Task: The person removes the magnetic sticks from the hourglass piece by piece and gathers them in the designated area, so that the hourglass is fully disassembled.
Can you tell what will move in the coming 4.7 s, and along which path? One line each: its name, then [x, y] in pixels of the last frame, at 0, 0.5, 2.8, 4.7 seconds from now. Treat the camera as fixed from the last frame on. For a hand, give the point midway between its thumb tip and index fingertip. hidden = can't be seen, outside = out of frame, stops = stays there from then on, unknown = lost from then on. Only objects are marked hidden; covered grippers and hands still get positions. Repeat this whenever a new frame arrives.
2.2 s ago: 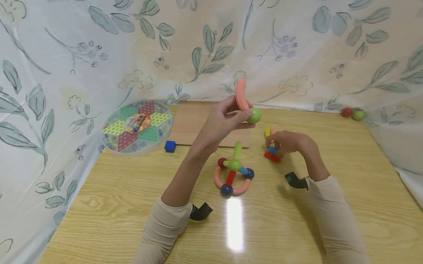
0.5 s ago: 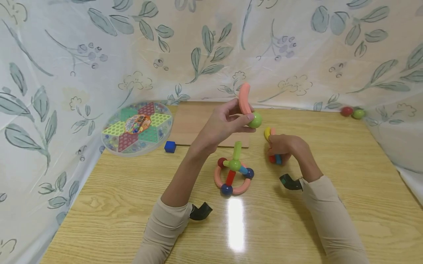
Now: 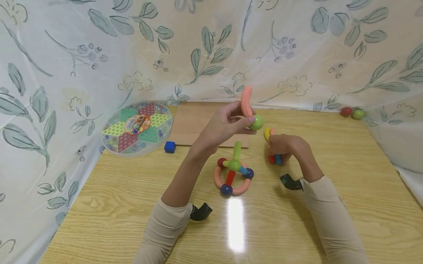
pink curved magnetic stick: [245, 101] [255, 106] [326, 139] [277, 133]
green magnetic ball: [256, 122] [258, 128] [359, 118] [351, 126]
red magnetic ball: [346, 111] [346, 111] [346, 111] [349, 136]
left hand: [256, 117] [261, 124] [240, 163] [241, 166]
right hand: [272, 153] [272, 125] [319, 129] [362, 134]

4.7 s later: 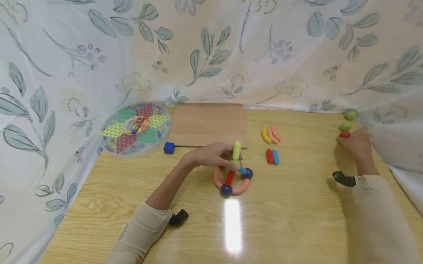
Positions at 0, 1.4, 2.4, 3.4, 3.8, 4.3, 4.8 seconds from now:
green magnetic ball: [345, 126] [307, 111] stops
red magnetic ball: [344, 135] [322, 112] [318, 110] stops
short lime green magnetic stick: [237, 150] [236, 152] [237, 151] [236, 150] [237, 150] [236, 149] [265, 133]
left hand: [241, 165] [240, 167] [241, 166] [240, 173] [237, 173] stops
right hand: [355, 134] [321, 112] [316, 110] unknown

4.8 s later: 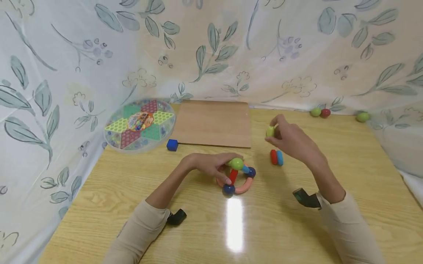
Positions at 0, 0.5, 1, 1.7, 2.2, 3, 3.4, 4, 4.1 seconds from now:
short lime green magnetic stick: [270, 133] [287, 154] [286, 158] stops
green magnetic ball: [237, 164] [237, 164] [237, 164] [240, 164] [238, 164] [240, 165] [243, 159] [294, 119] [304, 118]
right hand: [269, 136] [288, 154] [284, 151] [235, 167] [236, 169] [240, 170] [241, 164] [289, 117] [299, 116]

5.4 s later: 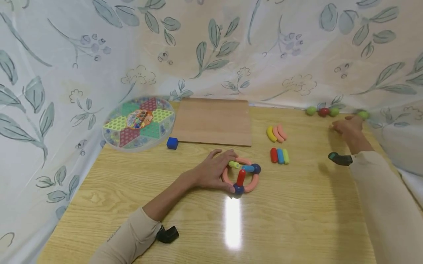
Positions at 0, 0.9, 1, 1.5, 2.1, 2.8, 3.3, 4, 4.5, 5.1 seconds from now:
short blue magnetic stick: [249, 169] [249, 169] [249, 169] [249, 169] [249, 169] [249, 169] [249, 167] [252, 158] [270, 142] [293, 153]
right hand: [344, 120] [337, 113] [337, 113] [338, 114] [336, 116] [307, 117] [254, 169] [254, 166] [271, 145] [294, 151]

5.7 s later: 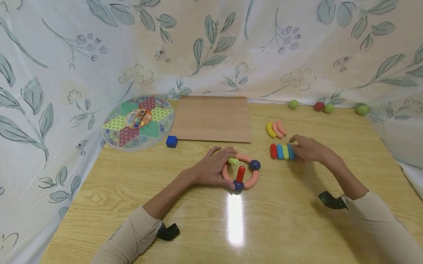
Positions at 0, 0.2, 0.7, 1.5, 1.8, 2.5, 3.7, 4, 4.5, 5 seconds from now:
short red magnetic stick: [241, 174] [241, 174] [241, 174] [244, 170] [253, 164] [298, 139] [296, 153] stops
right hand: [294, 145] [293, 141] [255, 166] [243, 180] [252, 169] [299, 139] [299, 142] [280, 141] [235, 162] [236, 161]

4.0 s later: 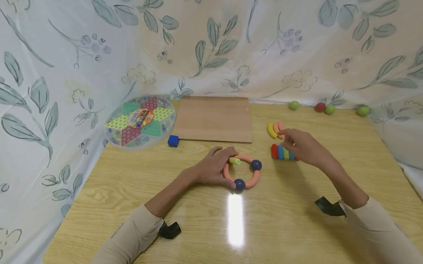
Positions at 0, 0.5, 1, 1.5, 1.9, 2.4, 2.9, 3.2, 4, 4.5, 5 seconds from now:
short lime green magnetic stick: [235, 161] [234, 161] [237, 154] [267, 135] [305, 138] [304, 152] stops
left hand: [238, 169] [239, 168] [238, 168] [239, 171] [239, 170] [239, 171] [238, 170] [238, 167] [250, 171] [249, 172] unknown
right hand: [281, 141] [236, 162] [238, 160] [268, 137] [307, 139] [307, 148] [303, 143] [266, 163] [251, 176] [253, 179] [251, 180]

